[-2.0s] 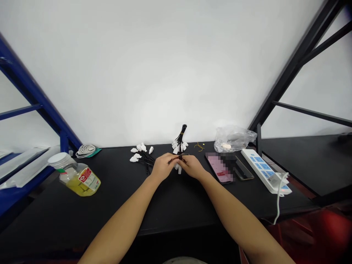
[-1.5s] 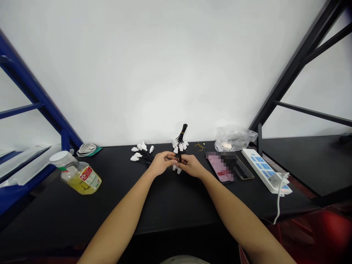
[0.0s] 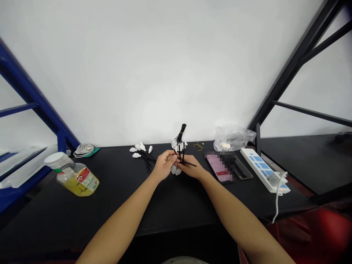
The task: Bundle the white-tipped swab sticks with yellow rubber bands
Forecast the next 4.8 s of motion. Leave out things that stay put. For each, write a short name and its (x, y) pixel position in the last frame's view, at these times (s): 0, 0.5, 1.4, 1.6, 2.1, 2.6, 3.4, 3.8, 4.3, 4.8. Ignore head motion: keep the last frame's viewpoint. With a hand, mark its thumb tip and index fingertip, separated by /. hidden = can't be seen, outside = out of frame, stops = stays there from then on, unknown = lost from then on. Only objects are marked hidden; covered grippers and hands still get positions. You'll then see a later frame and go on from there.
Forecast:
left hand: (178, 155)/(178, 155) (151, 158)/(155, 155) (174, 156)/(177, 155) (156, 156)/(162, 153) (152, 158)/(154, 157) (161, 147)/(161, 146) (148, 157)/(151, 156) (153, 145)/(153, 143) (179, 159)/(177, 154) (154, 155)/(159, 152)
right hand: (175, 164)/(176, 164) (176, 163)/(176, 165) (176, 162)/(175, 163) (176, 162)/(176, 164) (176, 162)/(176, 164) (175, 162)/(175, 161) (180, 158)/(179, 159) stops

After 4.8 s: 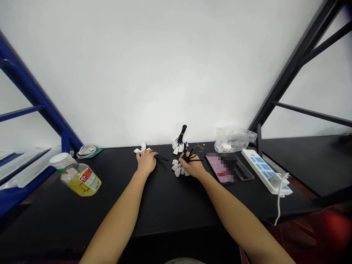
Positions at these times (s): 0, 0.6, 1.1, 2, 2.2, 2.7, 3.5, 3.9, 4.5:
left hand: (154, 156)/(159, 153) (163, 150)/(162, 147) (169, 156)/(175, 155) (148, 147)/(149, 145) (160, 147)/(159, 145) (166, 154)/(170, 152) (166, 151)/(167, 148) (176, 157)/(177, 153) (165, 160)/(166, 161)

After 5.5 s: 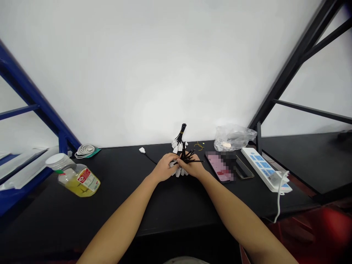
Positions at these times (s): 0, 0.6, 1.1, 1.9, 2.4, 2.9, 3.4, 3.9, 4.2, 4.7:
bunch of white-tipped swab sticks: (182, 162) (182, 160) (183, 159) (180, 166) (180, 166) (181, 164) (180, 163) (176, 160) (165, 156) (165, 158)
white-tipped swab stick: (148, 156) (148, 156) (148, 156) (148, 156) (156, 158) (176, 159) hidden hidden hidden hidden
left hand: (178, 164)/(180, 160) (185, 175)/(185, 161) (186, 173)/(187, 166) (159, 149)/(165, 149) (151, 156)/(151, 157) (176, 157)/(174, 157) (184, 174)/(177, 148) (177, 166)/(177, 167) (168, 159)/(169, 161) (172, 154)/(170, 155)

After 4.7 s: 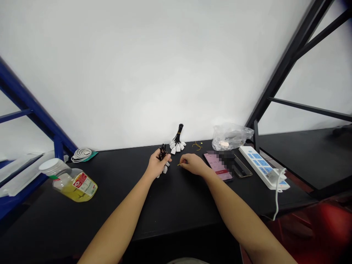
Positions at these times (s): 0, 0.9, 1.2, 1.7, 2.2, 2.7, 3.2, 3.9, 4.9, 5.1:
bunch of white-tipped swab sticks: (163, 159) (159, 160) (161, 161) (162, 164) (164, 165) (165, 166) (165, 166) (166, 165) stops
yellow rubber band: (180, 164) (174, 170) (178, 170) (177, 163) (174, 166) (176, 162) (175, 158) stops
left hand: (170, 155)/(168, 156) (164, 150)/(161, 154) (166, 151)/(164, 160) (170, 156)/(168, 158) (174, 157)/(167, 167) (176, 161)/(173, 161) (176, 159)/(167, 161) (175, 157)/(172, 157) (175, 158)/(171, 162) (174, 161)/(170, 162)
right hand: (183, 165)/(182, 165) (178, 171)/(173, 172) (180, 170)/(177, 171) (180, 165)/(175, 162) (177, 168)/(172, 168) (177, 163)/(175, 164) (177, 158)/(176, 160) (176, 155)/(179, 160) (176, 157)/(175, 156) (181, 154)/(178, 150)

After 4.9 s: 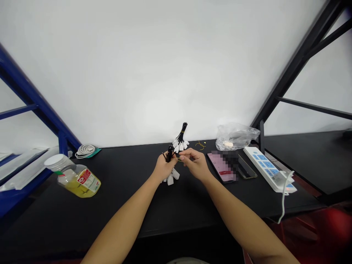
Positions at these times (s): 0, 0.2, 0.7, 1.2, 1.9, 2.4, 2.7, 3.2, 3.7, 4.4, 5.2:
bunch of white-tipped swab sticks: (171, 164) (172, 163) (174, 166) (172, 160) (170, 164) (166, 161) (171, 163) (179, 162) (184, 164) (183, 165) (176, 163)
yellow rubber band: (179, 158) (179, 159) (181, 159) (174, 161) (179, 157) (172, 167) (178, 154) (182, 155) (186, 158) (185, 156) (177, 157)
left hand: (179, 158)/(175, 161) (177, 160)/(174, 161) (181, 166)/(182, 156) (179, 158)/(176, 159) (178, 159)/(176, 156) (170, 148)/(171, 155) (175, 153)/(173, 157) (185, 161)/(181, 158) (185, 163)/(188, 160) (186, 166)/(188, 162) (178, 157)/(175, 153)
right hand: (180, 157)/(179, 156) (186, 153)/(182, 149) (174, 170)/(180, 142) (166, 188)/(164, 185) (183, 148)/(184, 157) (169, 172)/(173, 175) (185, 155)/(182, 151) (187, 152)/(182, 151) (181, 166)/(179, 152) (182, 159)/(184, 149) (181, 161)/(183, 139)

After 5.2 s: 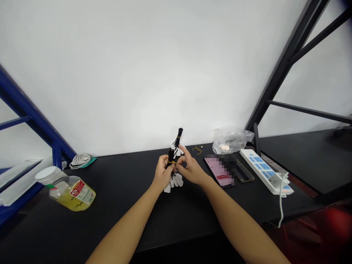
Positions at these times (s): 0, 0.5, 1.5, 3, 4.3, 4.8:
bunch of white-tipped swab sticks: (173, 169) (174, 173) (177, 175) (174, 174) (158, 145) (158, 145)
yellow rubber band: (173, 163) (177, 161) (180, 161) (179, 160) (158, 137) (158, 137)
left hand: (174, 163)/(172, 159) (178, 163)/(177, 167) (181, 168)/(182, 171) (176, 165)/(180, 166) (156, 156)/(155, 156) (164, 166)/(164, 164)
right hand: (178, 167)/(179, 145) (186, 157)/(185, 151) (183, 156)/(185, 155) (184, 156)/(183, 152) (171, 184)/(167, 176) (171, 185)/(168, 177)

